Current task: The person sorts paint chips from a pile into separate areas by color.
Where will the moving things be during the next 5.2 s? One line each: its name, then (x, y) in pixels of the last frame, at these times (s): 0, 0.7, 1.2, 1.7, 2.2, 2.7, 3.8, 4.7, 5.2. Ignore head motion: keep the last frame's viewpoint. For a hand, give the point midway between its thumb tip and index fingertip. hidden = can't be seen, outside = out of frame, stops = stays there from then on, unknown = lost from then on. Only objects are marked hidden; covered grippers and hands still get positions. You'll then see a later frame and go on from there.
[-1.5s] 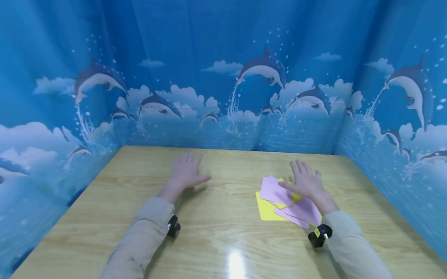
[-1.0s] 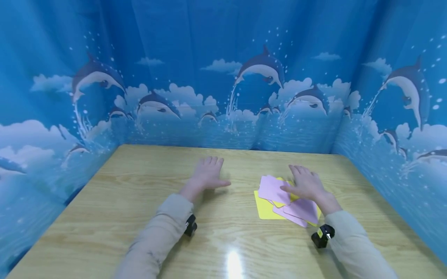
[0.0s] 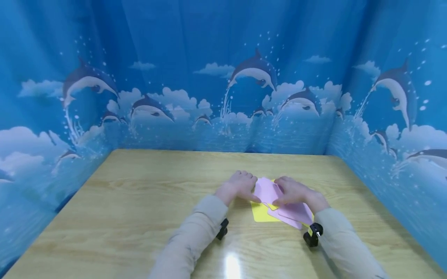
pink square paint chip: (267, 192) (270, 193) (271, 193) (268, 191) (259, 190) (243, 188) (216, 183) stops
left hand: (258, 190) (266, 193) (266, 194) (265, 193) (255, 193) (236, 190) (211, 186) (210, 185) (218, 181)
right hand: (273, 192) (273, 195) (272, 195) (269, 193) (262, 192) (249, 192) (221, 186) (220, 187) (234, 183)

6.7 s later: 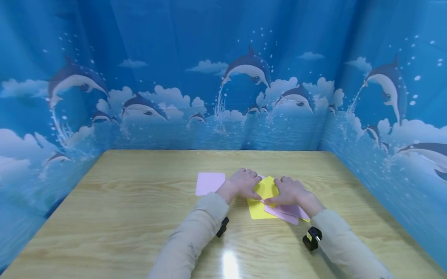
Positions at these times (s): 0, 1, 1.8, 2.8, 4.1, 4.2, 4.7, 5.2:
yellow square paint chip: (266, 190) (271, 197) (274, 198) (273, 198) (265, 193) (263, 193) (246, 192) (228, 204)
left hand: (261, 189) (267, 196) (269, 199) (270, 199) (261, 195) (258, 194) (240, 196) (221, 209)
right hand: (270, 193) (275, 201) (276, 201) (275, 200) (269, 197) (267, 197) (252, 196) (236, 208)

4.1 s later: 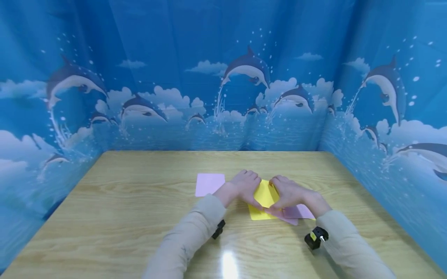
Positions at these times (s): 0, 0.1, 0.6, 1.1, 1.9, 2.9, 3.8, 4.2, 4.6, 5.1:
yellow square paint chip: (265, 194) (263, 194) (247, 193) (229, 205) (213, 218) (213, 216) (199, 205) stops
left hand: (261, 195) (258, 195) (240, 197) (221, 210) (206, 224) (208, 219) (230, 194) (246, 191) (256, 190) (262, 194)
right hand: (269, 197) (267, 197) (252, 197) (236, 209) (220, 220) (219, 217) (260, 194) (270, 193) (274, 193) (273, 197)

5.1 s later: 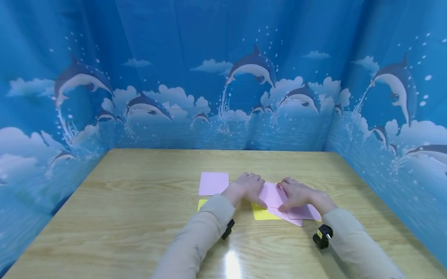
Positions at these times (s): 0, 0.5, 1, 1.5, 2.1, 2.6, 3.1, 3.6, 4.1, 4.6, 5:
pink square paint chip: (272, 195) (272, 196) (272, 195) (272, 194) (272, 194) (266, 192) (247, 190) (226, 187) (215, 184) (210, 183) (210, 183)
left hand: (266, 194) (265, 195) (266, 195) (265, 195) (265, 195) (261, 196) (244, 192) (225, 188) (212, 185) (207, 185) (205, 186)
right hand: (277, 198) (276, 198) (275, 197) (274, 196) (275, 196) (272, 196) (255, 192) (240, 187) (228, 184) (221, 184) (220, 185)

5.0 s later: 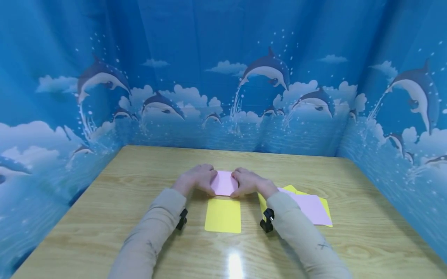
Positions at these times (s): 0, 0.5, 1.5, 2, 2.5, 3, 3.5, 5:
left hand: (215, 186) (216, 186) (232, 183) (248, 188) (267, 196) (283, 204) (296, 210) (299, 215)
right hand: (230, 185) (229, 187) (252, 183) (275, 186) (294, 199) (307, 211) (309, 213) (308, 215)

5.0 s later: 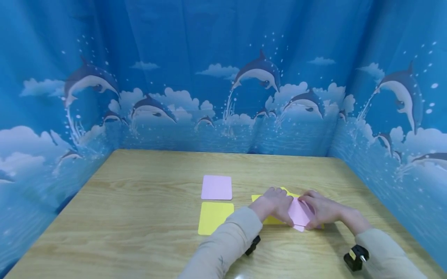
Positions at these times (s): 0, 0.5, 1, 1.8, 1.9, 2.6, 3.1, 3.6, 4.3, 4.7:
pink square paint chip: (300, 212) (299, 212) (298, 212) (277, 200) (274, 199) (244, 192) (230, 188) (219, 185) (216, 187) (216, 187)
left hand: (293, 215) (292, 215) (292, 215) (272, 204) (269, 202) (241, 192) (226, 190) (216, 187) stops
right hand: (301, 215) (301, 213) (301, 213) (282, 204) (279, 202) (252, 193) (240, 190) (226, 187) (222, 188) (221, 189)

